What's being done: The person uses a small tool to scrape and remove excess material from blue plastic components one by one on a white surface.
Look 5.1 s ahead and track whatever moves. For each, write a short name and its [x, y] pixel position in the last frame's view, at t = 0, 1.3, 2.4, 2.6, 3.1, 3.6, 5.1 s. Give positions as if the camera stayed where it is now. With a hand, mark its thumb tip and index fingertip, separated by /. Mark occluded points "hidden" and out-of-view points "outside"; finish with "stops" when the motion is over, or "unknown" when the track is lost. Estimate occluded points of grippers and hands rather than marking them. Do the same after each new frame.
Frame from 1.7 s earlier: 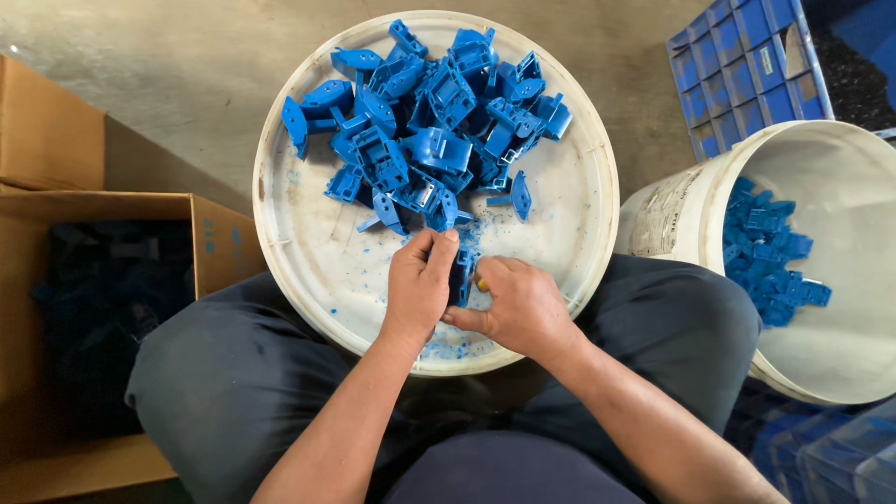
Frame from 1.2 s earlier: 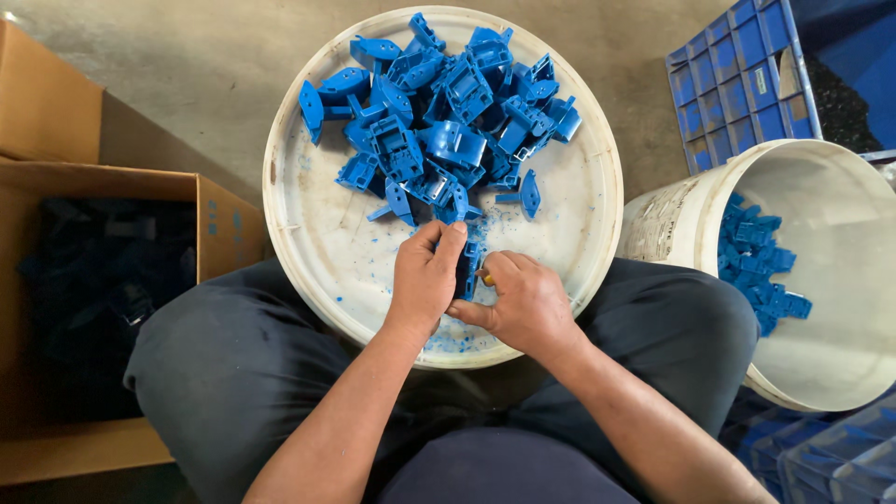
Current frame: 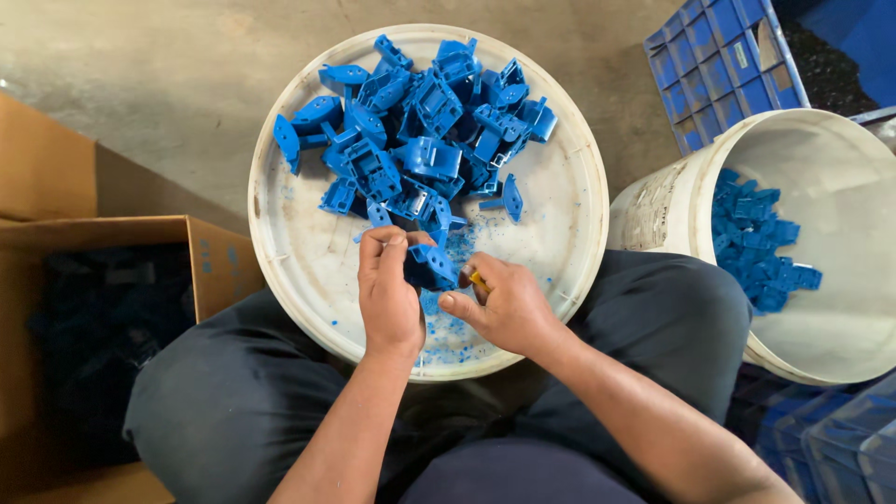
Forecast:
blue plastic component: [430, 267] [434, 267] [435, 272] [437, 272] [446, 281] [447, 283] hidden
yellow utility knife: [479, 281] [477, 275] [475, 276] [477, 275] [499, 273] [481, 286] hidden
left hand: [396, 239]/[403, 237] [426, 237]/[422, 248] [425, 233]/[421, 252] [431, 237]/[422, 257] [454, 247]/[443, 259] [450, 247]/[444, 258] unknown
right hand: [440, 302]/[472, 286] [440, 306]/[468, 273] [437, 312]/[467, 274] [436, 310]/[464, 270] [444, 322]/[477, 293] [436, 324]/[474, 287] unknown

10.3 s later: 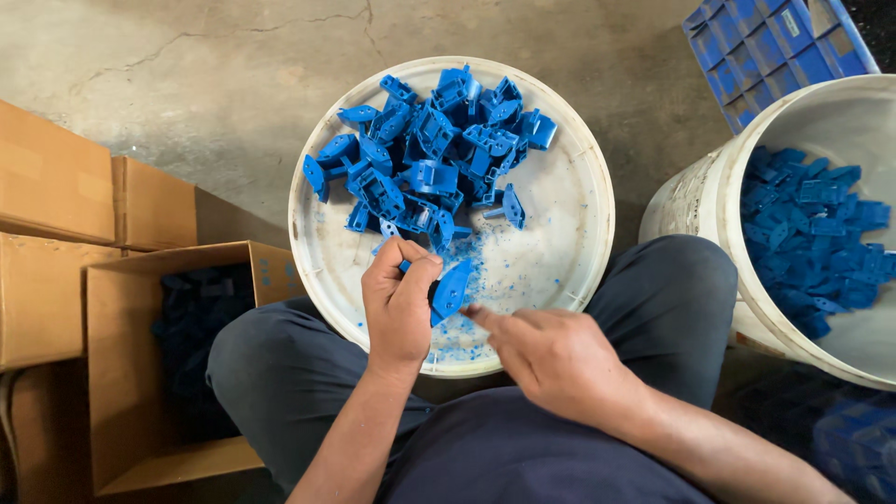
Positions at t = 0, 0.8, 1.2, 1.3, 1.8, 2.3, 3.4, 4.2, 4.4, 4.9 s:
blue plastic component: [447, 290] [454, 260] [417, 267] [445, 292] [424, 302] [441, 318] [437, 313] [433, 306] [434, 312] [438, 315]
yellow utility knife: [490, 325] [500, 304] [512, 274] [495, 271] [495, 307] [475, 327] [464, 322] [478, 304] [477, 316] [473, 318]
left hand: [432, 261]/[428, 275] [455, 268]/[446, 272] [390, 253]/[400, 257] [399, 281]/[419, 267] [441, 341]/[435, 283] [456, 352]/[456, 301] [465, 336]/[455, 303] [465, 324]/[449, 287] [463, 336]/[449, 290] [463, 342]/[453, 299]
right hand: [495, 345]/[469, 309] [505, 321]/[502, 298] [494, 300]/[491, 288] [488, 293]/[487, 299] [499, 312]/[483, 295] [484, 335]/[481, 320] [480, 328]/[471, 310] [487, 315]/[482, 309] [487, 323]/[484, 312] [481, 326]/[481, 313]

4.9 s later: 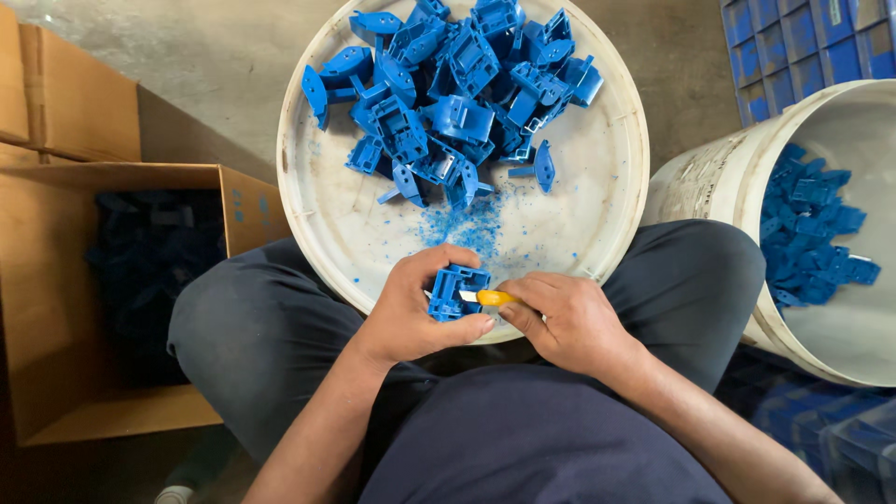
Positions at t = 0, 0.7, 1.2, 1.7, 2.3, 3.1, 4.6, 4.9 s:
yellow utility knife: [493, 298] [493, 302] [493, 301] [491, 300] [490, 292] [497, 287] [490, 277] [489, 281]
left hand: [486, 326]/[477, 275] [489, 331]/[482, 281] [489, 331]/[482, 281] [487, 328]/[480, 281] [497, 310]/[479, 272] [477, 297]/[473, 260] [507, 300]/[472, 255] [508, 305]/[472, 256]
right hand: [503, 309]/[500, 293] [502, 311]/[500, 295] [502, 310]/[501, 294] [500, 311]/[499, 296] [500, 302]/[496, 286] [509, 291]/[506, 285] [508, 281]/[505, 284] [511, 289]/[502, 285]

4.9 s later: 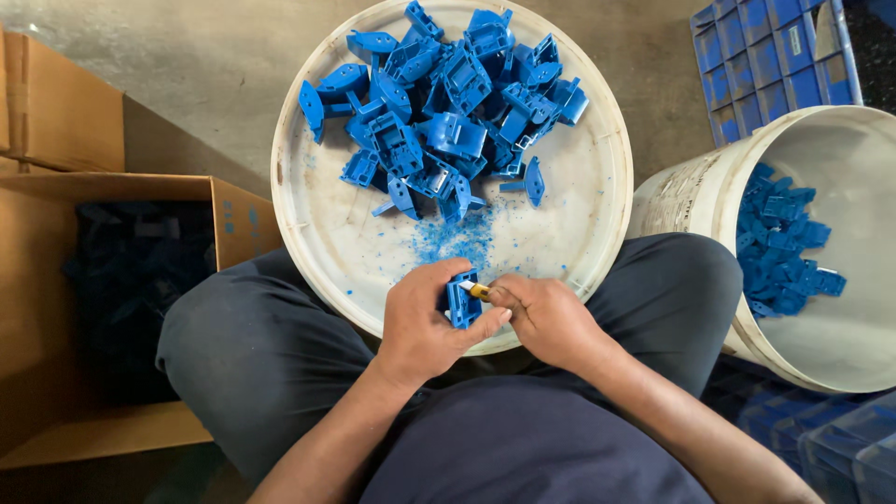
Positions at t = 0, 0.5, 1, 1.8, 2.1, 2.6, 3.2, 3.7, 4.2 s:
yellow utility knife: [482, 291] [479, 294] [494, 288] [489, 295] [488, 295] [486, 298] [482, 313] [493, 314] [490, 317]
left hand: [503, 315]/[467, 267] [500, 307]/[469, 270] [494, 308]/[472, 272] [491, 316]/[473, 272] [490, 317]/[473, 273] [488, 318]/[472, 275] [482, 331]/[479, 289] [481, 337]/[480, 289] [490, 348]/[485, 294]
right hand: [504, 300]/[495, 295] [497, 307]/[494, 307] [503, 301]/[493, 280] [498, 306]/[490, 276] [498, 306]/[489, 276] [496, 308]/[490, 289] [495, 320]/[486, 314] [496, 325]/[495, 302] [493, 327]/[496, 307]

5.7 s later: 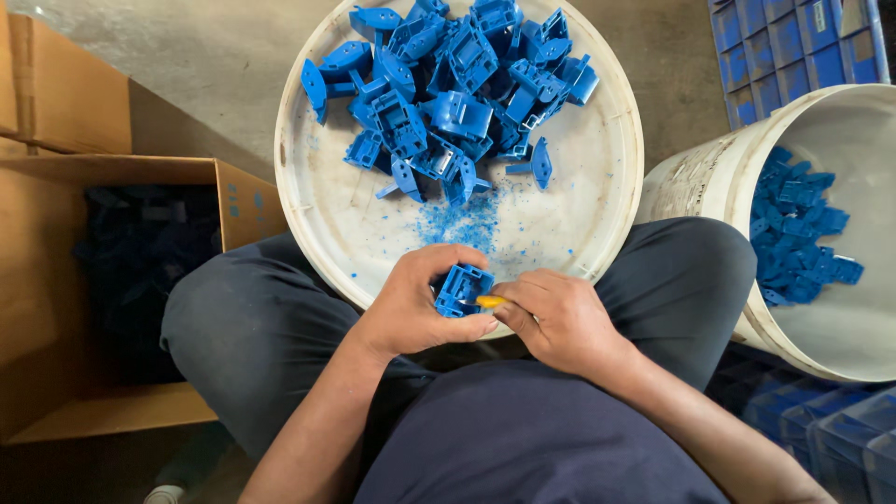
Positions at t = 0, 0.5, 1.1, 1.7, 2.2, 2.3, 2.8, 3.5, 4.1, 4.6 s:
blue plastic component: [462, 290] [463, 286] [465, 282] [421, 322] [506, 287] [515, 276] [506, 272] [482, 271] [480, 274] [465, 256]
yellow utility knife: [493, 301] [490, 284] [490, 275] [538, 252] [529, 280] [542, 261] [543, 247] [544, 256] [525, 266] [512, 284]
left hand: [490, 327]/[482, 273] [506, 315]/[473, 257] [507, 308]/[474, 257] [446, 339]/[409, 303] [497, 305]/[491, 254] [523, 303]/[514, 257] [544, 308]/[517, 255] [484, 281]/[485, 246] [481, 286]/[488, 252] [480, 275]/[470, 235]
right hand: [498, 308]/[495, 295] [498, 288]/[497, 285] [502, 278]/[505, 306] [551, 246]/[521, 261] [515, 298]/[513, 270] [520, 276]/[519, 266] [529, 266]/[523, 256] [550, 259]/[539, 246] [525, 270]/[522, 261] [518, 292]/[506, 272]

